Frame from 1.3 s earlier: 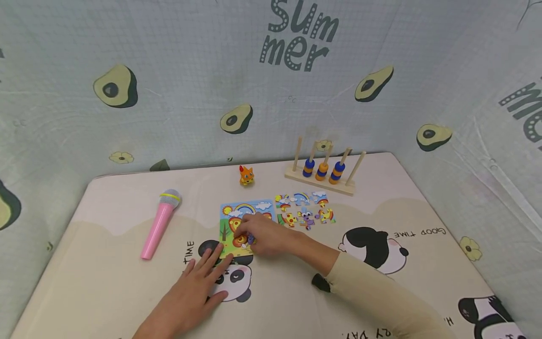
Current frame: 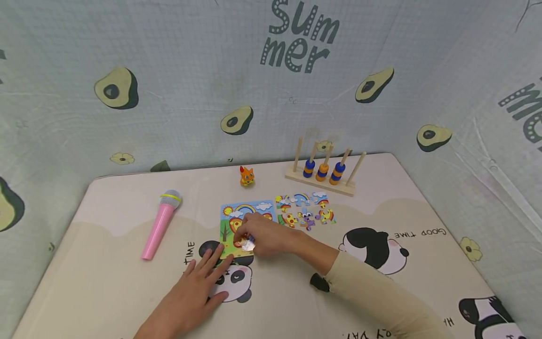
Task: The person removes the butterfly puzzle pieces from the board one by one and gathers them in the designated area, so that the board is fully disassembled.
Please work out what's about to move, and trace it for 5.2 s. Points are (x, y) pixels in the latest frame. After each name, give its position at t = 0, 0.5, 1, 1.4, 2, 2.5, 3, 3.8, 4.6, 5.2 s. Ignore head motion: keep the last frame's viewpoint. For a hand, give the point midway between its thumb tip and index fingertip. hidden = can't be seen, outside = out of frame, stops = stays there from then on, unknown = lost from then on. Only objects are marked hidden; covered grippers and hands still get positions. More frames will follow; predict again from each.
puzzle piece with purple butterfly body: (248, 244) (248, 244) (256, 242) (270, 239) (292, 237) (304, 237) (311, 239) (311, 239) (312, 239) hidden
right hand: (242, 248) (243, 248) (253, 244) (268, 240) (290, 238) (303, 238) (309, 240) (310, 242) (303, 240) (275, 237)

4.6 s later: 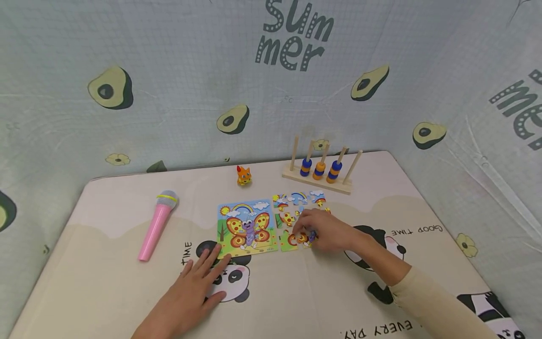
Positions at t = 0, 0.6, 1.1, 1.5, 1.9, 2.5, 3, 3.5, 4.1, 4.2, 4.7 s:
corner puzzle piece with orange wing: (266, 239) (266, 239) (265, 239) (264, 238) (265, 238) (265, 236) (273, 234) (292, 233) (310, 235) (315, 235) (327, 235)
right hand: (300, 238) (273, 236) (260, 237) (258, 236) (257, 237) (258, 238) (267, 236) (286, 234) (305, 235) (309, 235) (323, 236)

